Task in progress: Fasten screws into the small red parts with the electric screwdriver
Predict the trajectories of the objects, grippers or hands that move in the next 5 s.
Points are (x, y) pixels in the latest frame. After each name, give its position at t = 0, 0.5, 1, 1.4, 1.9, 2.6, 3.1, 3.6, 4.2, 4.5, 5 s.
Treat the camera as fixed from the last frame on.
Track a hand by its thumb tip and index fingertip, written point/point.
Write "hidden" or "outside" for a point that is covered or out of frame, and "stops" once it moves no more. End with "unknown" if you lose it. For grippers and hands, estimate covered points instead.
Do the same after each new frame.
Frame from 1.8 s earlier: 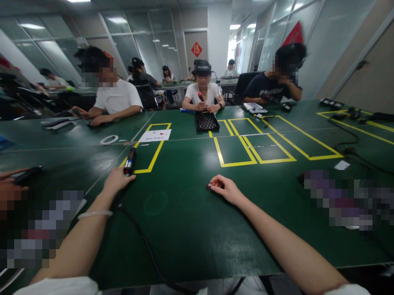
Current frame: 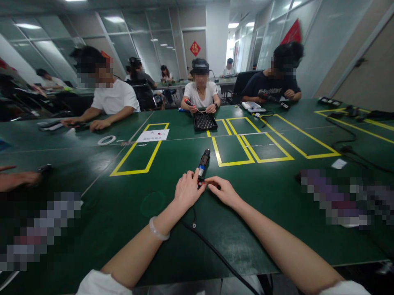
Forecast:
black corded electric screwdriver: (203, 170) (159, 166) (128, 163) (128, 162) (126, 165) stops
left hand: (204, 184)/(199, 170) (159, 180)/(153, 169) (131, 174)/(123, 169) (133, 168)/(126, 170) (209, 186)/(212, 177) (208, 188)/(205, 187) (207, 187)/(206, 185) (206, 188)/(206, 184) (206, 187)/(205, 184) (202, 183)/(202, 180) (161, 169)/(159, 160)

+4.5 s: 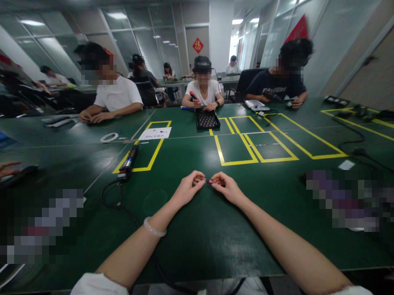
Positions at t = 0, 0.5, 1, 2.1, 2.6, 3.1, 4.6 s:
black corded electric screwdriver: (129, 162) (129, 162) (131, 160) (213, 168) (213, 168) (200, 167) (126, 164)
left hand: (205, 181)/(205, 178) (164, 167)/(161, 158) (137, 175)/(130, 168) (212, 188)/(210, 170) (213, 186)/(210, 169) (200, 184)/(197, 168) (196, 177)/(198, 178)

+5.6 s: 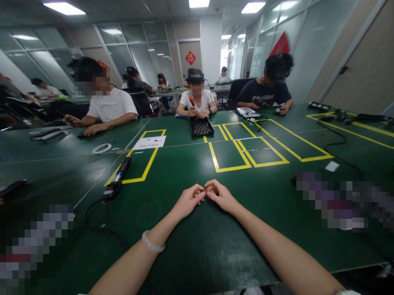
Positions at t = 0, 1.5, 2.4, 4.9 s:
left hand: (206, 193)/(205, 194) (203, 194)/(203, 191) (202, 190)/(200, 202) (126, 189)/(121, 182)

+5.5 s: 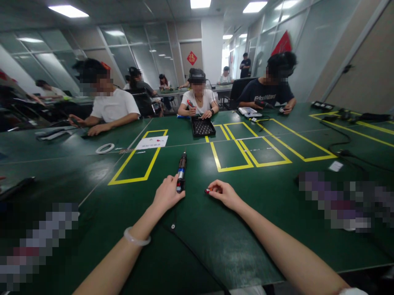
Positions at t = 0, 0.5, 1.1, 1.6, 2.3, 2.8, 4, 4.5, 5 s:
black corded electric screwdriver: (181, 174) (206, 175) (206, 175) (206, 175) (175, 175) (121, 175) stops
left hand: (184, 191)/(180, 177) (207, 195)/(203, 177) (207, 195)/(204, 177) (209, 193)/(205, 177) (174, 191)/(170, 177) (123, 187)/(115, 181) (206, 190)/(207, 192) (209, 194)/(207, 193) (208, 194)/(207, 191)

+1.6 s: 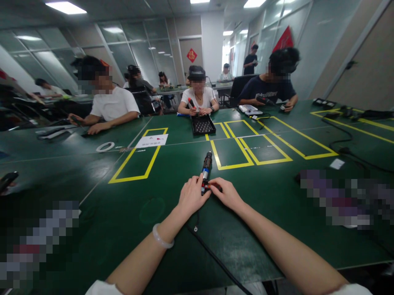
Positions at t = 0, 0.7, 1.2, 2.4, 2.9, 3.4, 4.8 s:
black corded electric screwdriver: (206, 173) (175, 173) (121, 173) (118, 175) (118, 175) (118, 175) hidden
left hand: (209, 191)/(204, 174) (174, 189)/(169, 175) (123, 185)/(115, 179) (206, 188)/(207, 189) (209, 191)/(207, 190) (208, 191)/(207, 189) unknown

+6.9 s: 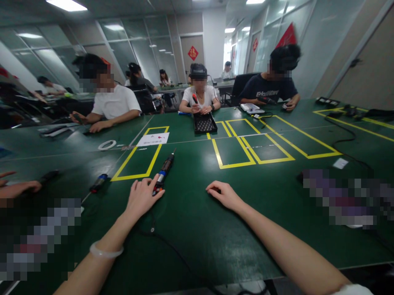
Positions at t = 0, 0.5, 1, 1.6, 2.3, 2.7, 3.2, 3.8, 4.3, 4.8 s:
black corded electric screwdriver: (163, 173) (121, 173) (119, 170) (117, 174) (117, 174) (117, 174) (117, 174) (117, 174) (117, 174) (146, 172)
left hand: (163, 189)/(159, 176) (121, 185)/(113, 177) (116, 179)/(110, 184) (212, 189)/(215, 180) (209, 189)/(208, 189) (209, 189)/(207, 187) (209, 191)/(207, 187) (208, 189)/(207, 187) (148, 176)/(141, 170) unknown

